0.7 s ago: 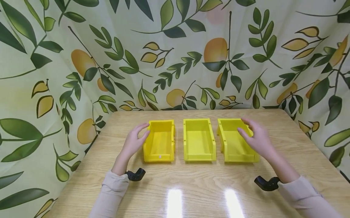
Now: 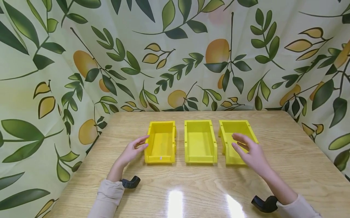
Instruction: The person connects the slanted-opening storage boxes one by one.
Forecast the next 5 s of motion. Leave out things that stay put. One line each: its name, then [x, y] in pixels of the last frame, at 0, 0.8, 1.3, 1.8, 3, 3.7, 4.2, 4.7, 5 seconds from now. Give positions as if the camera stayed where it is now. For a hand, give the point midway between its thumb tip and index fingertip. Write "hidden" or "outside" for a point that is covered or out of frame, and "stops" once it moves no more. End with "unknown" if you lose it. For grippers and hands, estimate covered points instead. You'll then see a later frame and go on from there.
lemon-yellow open-front storage box: [200, 142] [200, 142] [200, 142] [198, 140] [197, 140] [197, 140] [198, 138] [197, 137] [195, 135]
right hand: [235, 141] [222, 147] [218, 147] [216, 145] [213, 144] [213, 144] [214, 143] [213, 141] [212, 140]

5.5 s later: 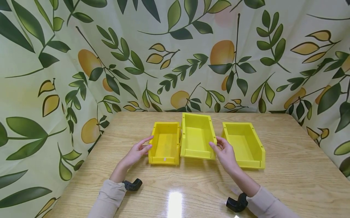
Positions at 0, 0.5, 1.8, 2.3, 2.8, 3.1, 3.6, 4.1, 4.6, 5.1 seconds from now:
right hand: [215, 141] [213, 141] [213, 135] [210, 124] [197, 121] [188, 122] [180, 121] [176, 122] [176, 121] unknown

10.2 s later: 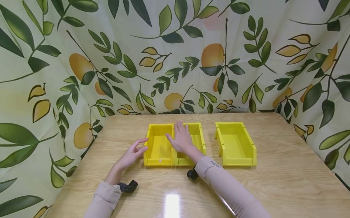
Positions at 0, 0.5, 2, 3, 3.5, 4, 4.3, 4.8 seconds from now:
right hand: [172, 129] [171, 131] [187, 148] [210, 150] [226, 151] [244, 149] [256, 145] [257, 146]

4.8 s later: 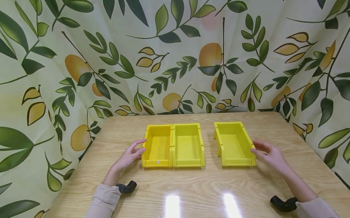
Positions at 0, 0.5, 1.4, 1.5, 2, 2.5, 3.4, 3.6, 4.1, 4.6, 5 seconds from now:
lemon-yellow open-front storage box: [234, 144] [234, 144] [235, 143] [235, 142] [235, 139] [233, 138] [227, 137] [225, 136] [223, 135] stops
right hand: [255, 146] [254, 148] [255, 146] [255, 145] [255, 143] [253, 141] [248, 139] [246, 138] [245, 137] [242, 137] [241, 138]

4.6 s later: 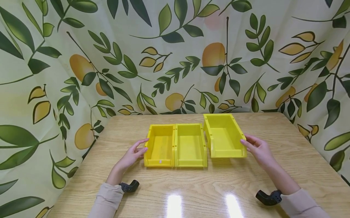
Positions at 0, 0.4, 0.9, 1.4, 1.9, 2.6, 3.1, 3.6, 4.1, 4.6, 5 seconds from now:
right hand: [245, 138] [244, 139] [243, 139] [244, 133] [236, 127] [217, 123] [208, 124] [203, 123] stops

